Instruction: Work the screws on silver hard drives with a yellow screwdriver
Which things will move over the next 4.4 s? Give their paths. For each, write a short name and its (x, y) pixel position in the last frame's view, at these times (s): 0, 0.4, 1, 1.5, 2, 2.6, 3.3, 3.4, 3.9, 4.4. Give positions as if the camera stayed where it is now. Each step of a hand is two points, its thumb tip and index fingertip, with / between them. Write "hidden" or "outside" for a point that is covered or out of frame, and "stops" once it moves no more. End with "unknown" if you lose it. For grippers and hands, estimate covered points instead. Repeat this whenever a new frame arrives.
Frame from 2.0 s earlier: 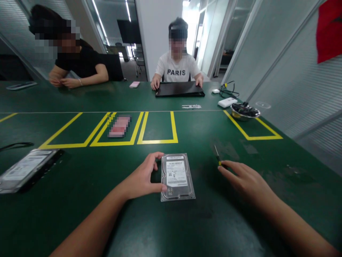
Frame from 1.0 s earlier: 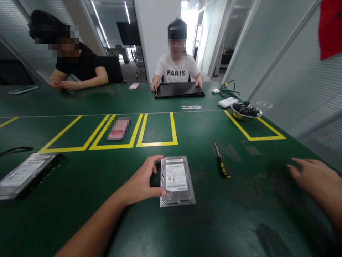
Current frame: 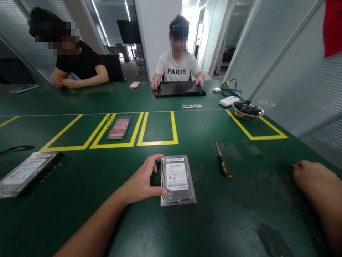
left hand: (167, 191)/(164, 157) (167, 191)/(162, 155) (168, 180)/(168, 175) (178, 190)/(180, 187) (171, 184)/(175, 184) (169, 180)/(171, 182) (187, 180)/(187, 183) (190, 182)/(190, 185) (193, 176)/(192, 178) (194, 174)/(192, 176)
right hand: (295, 163)/(294, 170) (262, 153)/(262, 158) (177, 178)/(180, 183) (178, 186)/(183, 190) (186, 184)/(181, 184) (196, 177)/(195, 178) (200, 173)/(202, 176) (201, 172)/(204, 175) (203, 172)/(204, 174) (206, 169)/(208, 170)

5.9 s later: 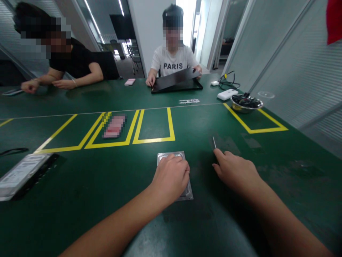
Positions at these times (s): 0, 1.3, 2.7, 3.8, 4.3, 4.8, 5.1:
yellow and black screwdriver: (216, 148) (216, 148) (216, 148) (213, 149) (219, 146) (211, 155) (208, 158)
left hand: (187, 170)/(187, 174) (185, 170)/(186, 176) (188, 170)/(187, 175) (187, 170)/(187, 173) (186, 171)/(184, 173) (194, 202)/(189, 181) (193, 204)/(191, 178)
right hand: (215, 163)/(216, 156) (215, 163)/(215, 157) (215, 163)/(216, 158) (218, 158)/(216, 151) (218, 150)/(219, 139) (216, 156)/(216, 143) (211, 157)/(211, 144)

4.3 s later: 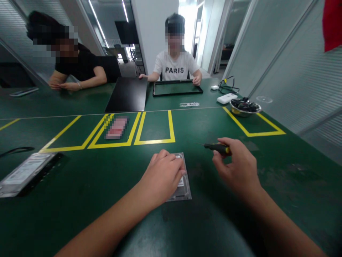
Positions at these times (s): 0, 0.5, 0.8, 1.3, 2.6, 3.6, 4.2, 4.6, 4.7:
yellow and black screwdriver: (216, 148) (209, 156) (206, 158) (204, 160) (191, 161) stops
left hand: (185, 171)/(183, 173) (192, 201)/(188, 181) (192, 204)/(190, 178) stops
right hand: (216, 151)/(217, 141) (213, 157)/(213, 145) (208, 158)/(209, 146) (206, 161)/(206, 147) (193, 156)/(194, 155) (193, 155)/(195, 158) (197, 153)/(195, 153) (194, 154)/(194, 157) (193, 154)/(193, 156)

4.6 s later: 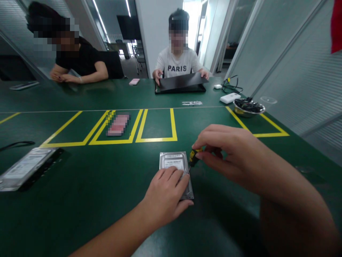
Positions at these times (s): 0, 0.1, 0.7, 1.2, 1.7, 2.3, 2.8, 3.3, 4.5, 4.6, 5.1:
right hand: (200, 154)/(199, 157) (198, 153)/(199, 156) (195, 151)/(196, 153) (196, 152)/(198, 154) (197, 152)/(198, 151) (199, 152)/(198, 154) (199, 151)/(198, 154) (201, 152)/(195, 155) (196, 150)/(193, 149) stops

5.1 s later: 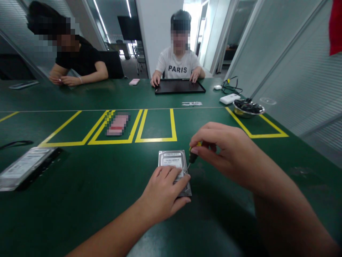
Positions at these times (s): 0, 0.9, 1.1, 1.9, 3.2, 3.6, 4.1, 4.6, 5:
left hand: (189, 199)/(190, 177) (189, 199)/(190, 177) (188, 199)/(190, 177) (188, 199)/(191, 177) (191, 199)/(188, 177) (186, 177)/(187, 167) (189, 171)/(188, 166) (191, 173)/(191, 165) (191, 172)/(191, 165)
right hand: (197, 149)/(193, 149) (198, 147)/(189, 143) (196, 147)/(191, 145) (193, 148)/(191, 147) (195, 149)/(195, 148) (195, 147)/(192, 147) (197, 147)/(193, 150) (200, 147)/(192, 149) (201, 148)/(191, 147)

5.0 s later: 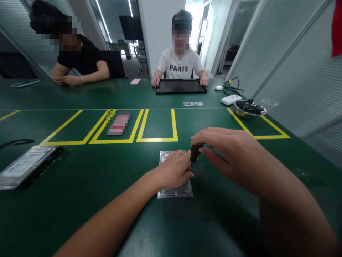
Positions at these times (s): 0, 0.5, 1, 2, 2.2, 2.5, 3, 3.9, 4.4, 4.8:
left hand: (193, 173)/(193, 165) (193, 174)/(191, 168) (191, 176)/(189, 169) stops

